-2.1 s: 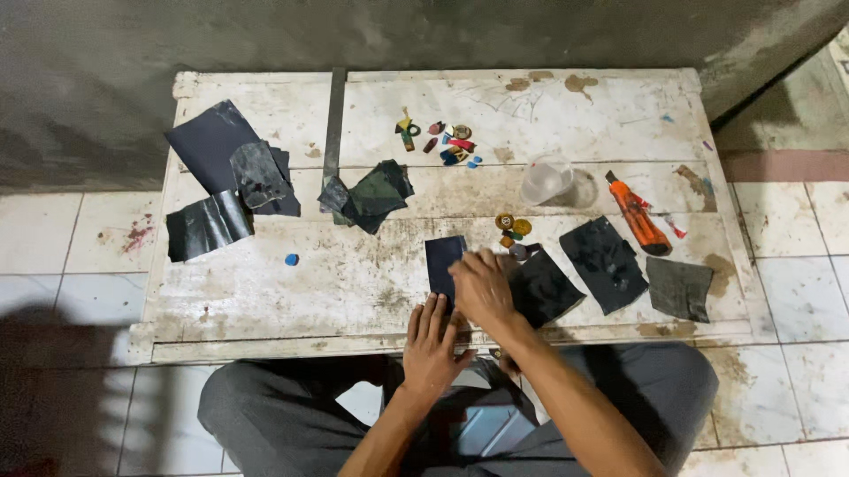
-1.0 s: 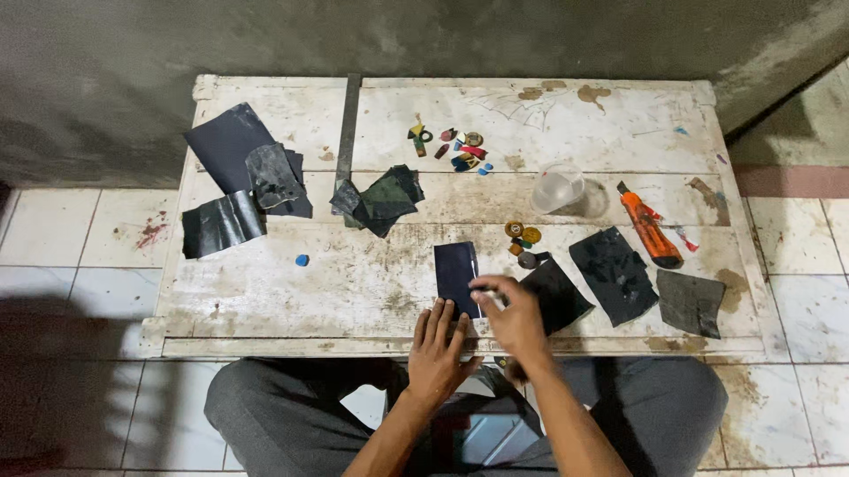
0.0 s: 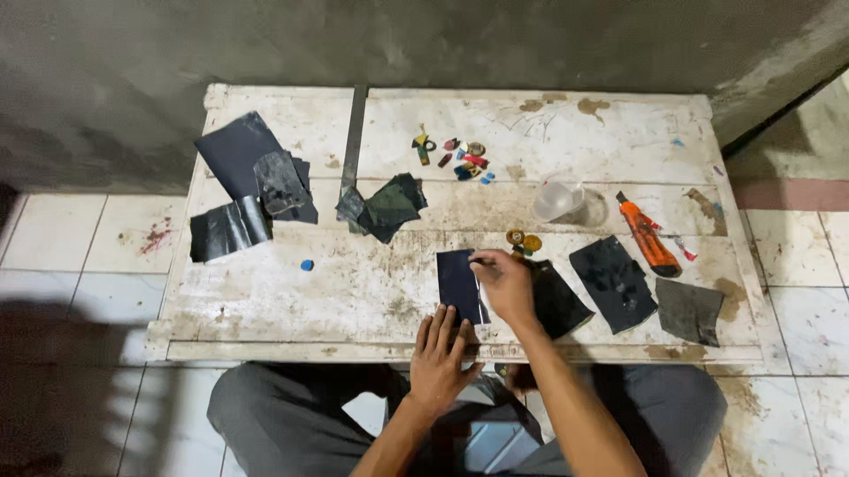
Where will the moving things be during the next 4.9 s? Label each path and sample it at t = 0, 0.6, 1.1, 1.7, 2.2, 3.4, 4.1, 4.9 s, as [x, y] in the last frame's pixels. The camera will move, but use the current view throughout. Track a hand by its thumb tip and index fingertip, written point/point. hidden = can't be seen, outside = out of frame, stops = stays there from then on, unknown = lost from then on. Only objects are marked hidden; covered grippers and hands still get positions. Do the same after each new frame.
small dark maroon piece: [475, 261] [471, 310] [469, 273] [464, 265] hidden hidden [462, 260] [544, 319]
right hand: [472, 265]/[471, 259] [466, 313]/[472, 303] [465, 275]/[468, 272] [462, 268]/[463, 263] [463, 279]/[463, 273] [465, 278]/[464, 270] [471, 265]/[462, 257] [552, 319]/[535, 319]

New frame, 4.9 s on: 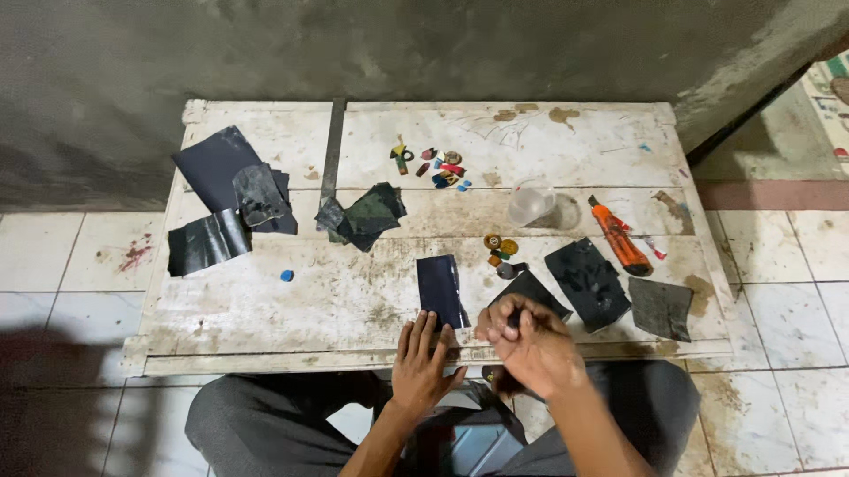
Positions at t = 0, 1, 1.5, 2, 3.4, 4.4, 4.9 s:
small dark maroon piece: [515, 318] [545, 165] [494, 248] [453, 315] [519, 263] hidden hidden
left hand: [470, 365]/[449, 326] [474, 368]/[452, 325] [473, 366]/[451, 325] [470, 368]/[450, 326] [472, 369]/[451, 326] [299, 279]/[297, 266] [469, 378]/[467, 377]
right hand: [521, 317]/[506, 318] [549, 171]/[545, 170] [441, 284]/[441, 286] [459, 316]/[446, 314] [521, 265]/[529, 253] [491, 359]/[491, 336] [442, 276]/[461, 245]

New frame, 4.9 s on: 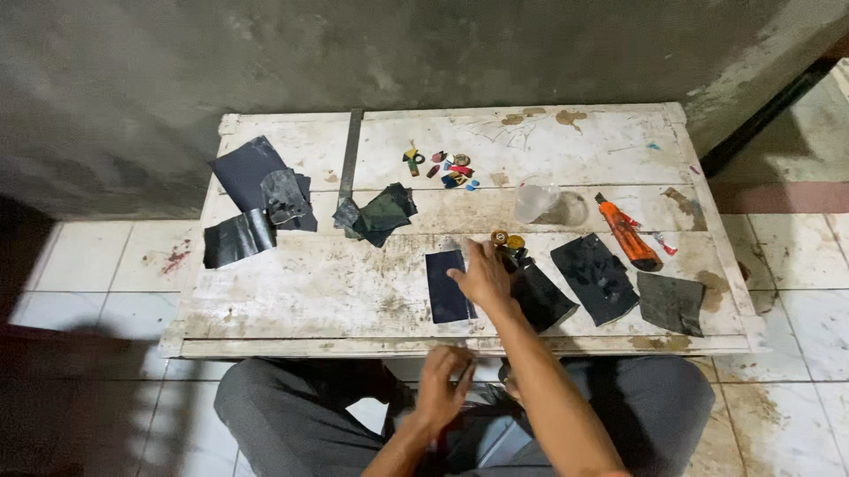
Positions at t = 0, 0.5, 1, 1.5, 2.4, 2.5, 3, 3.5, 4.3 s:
dark navy rectangular sandpaper strip: [448, 286] [449, 284] [448, 207] [455, 269] [453, 278] stops
small blue and white piece: hidden [471, 364] [452, 370] [432, 356] [542, 189] [537, 187] [513, 176] [458, 281] [465, 259]
left hand: [473, 365]/[470, 363] [472, 367]/[472, 360] [454, 368]/[455, 364] [436, 359]/[433, 348] [465, 346]/[453, 317] [466, 349]/[452, 314] [465, 333]/[453, 306] [462, 337]/[450, 310] [459, 329]/[449, 308]
right hand: [449, 270]/[467, 241] [455, 254]/[463, 243] [462, 214]/[464, 209] [487, 245]/[489, 244] [543, 188]/[545, 181] [544, 193]/[534, 194] [520, 180]/[518, 168] [460, 287]/[458, 283] [467, 262]/[466, 265]

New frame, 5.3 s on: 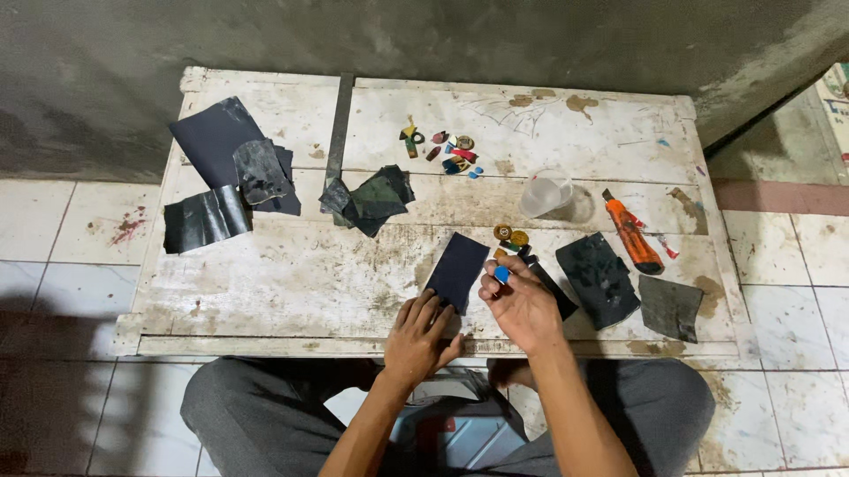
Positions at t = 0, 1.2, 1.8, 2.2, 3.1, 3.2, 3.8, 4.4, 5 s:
small blue and white piece: [501, 274] [459, 288] [464, 292] [465, 269] [456, 262] [461, 248] [464, 259] [461, 256] [496, 278]
left hand: [463, 332]/[454, 308] [471, 354]/[467, 315] [474, 353]/[465, 313] [476, 353]/[469, 310] [476, 345]/[468, 317] stops
right hand: [508, 280]/[499, 259] [458, 292]/[456, 287] [465, 297]/[461, 293] [466, 275]/[465, 272] [457, 269]/[457, 270] [459, 250]/[461, 247] [463, 264]/[464, 258] [456, 258]/[462, 256] [507, 278]/[492, 273]

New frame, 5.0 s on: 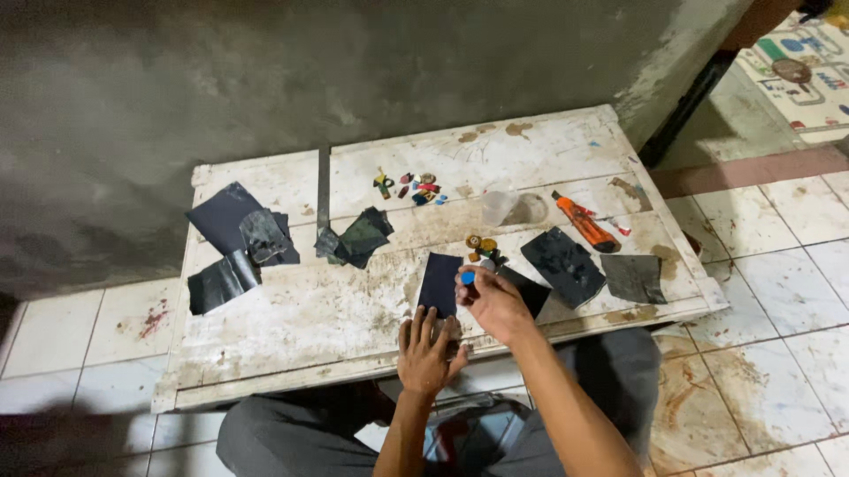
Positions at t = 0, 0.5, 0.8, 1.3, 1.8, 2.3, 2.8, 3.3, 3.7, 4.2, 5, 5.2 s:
small blue and white piece: [467, 277] [453, 298] [444, 275] [445, 266] [442, 270] [445, 269] [449, 278] [448, 291] [451, 308] [443, 272] [452, 314] [447, 293]
right hand: [475, 274]/[463, 273] [452, 302]/[451, 297] [436, 275]/[446, 276] [446, 268]/[455, 280] [441, 271]/[441, 269] [444, 271]/[445, 269] [447, 279]/[448, 273] [446, 293]/[452, 293] [452, 309]/[453, 309] [442, 270]/[444, 270] [453, 315]/[457, 318] [446, 291]/[450, 298]

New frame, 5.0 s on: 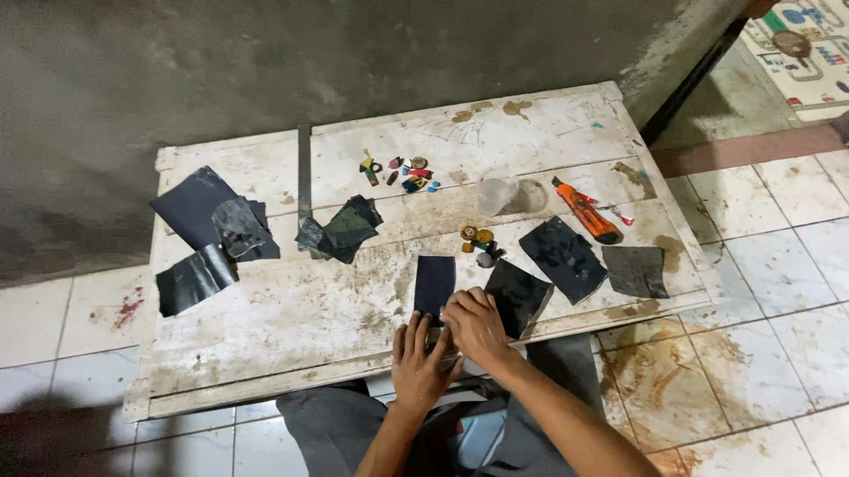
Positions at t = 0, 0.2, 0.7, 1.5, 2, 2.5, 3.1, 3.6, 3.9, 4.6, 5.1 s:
small blue and white piece: [443, 314] [437, 291] [443, 305] [436, 278] [441, 304] [440, 312] [441, 299] [465, 281] [475, 277] [434, 307] hidden
right hand: [444, 316]/[448, 318] [436, 289]/[441, 296] [445, 306]/[444, 308] [438, 281]/[436, 282] [442, 305]/[440, 303] [441, 315]/[440, 314] [440, 302]/[445, 306] [475, 279]/[460, 279] [485, 270]/[470, 275] [435, 311]/[438, 292] [437, 311]/[433, 309]

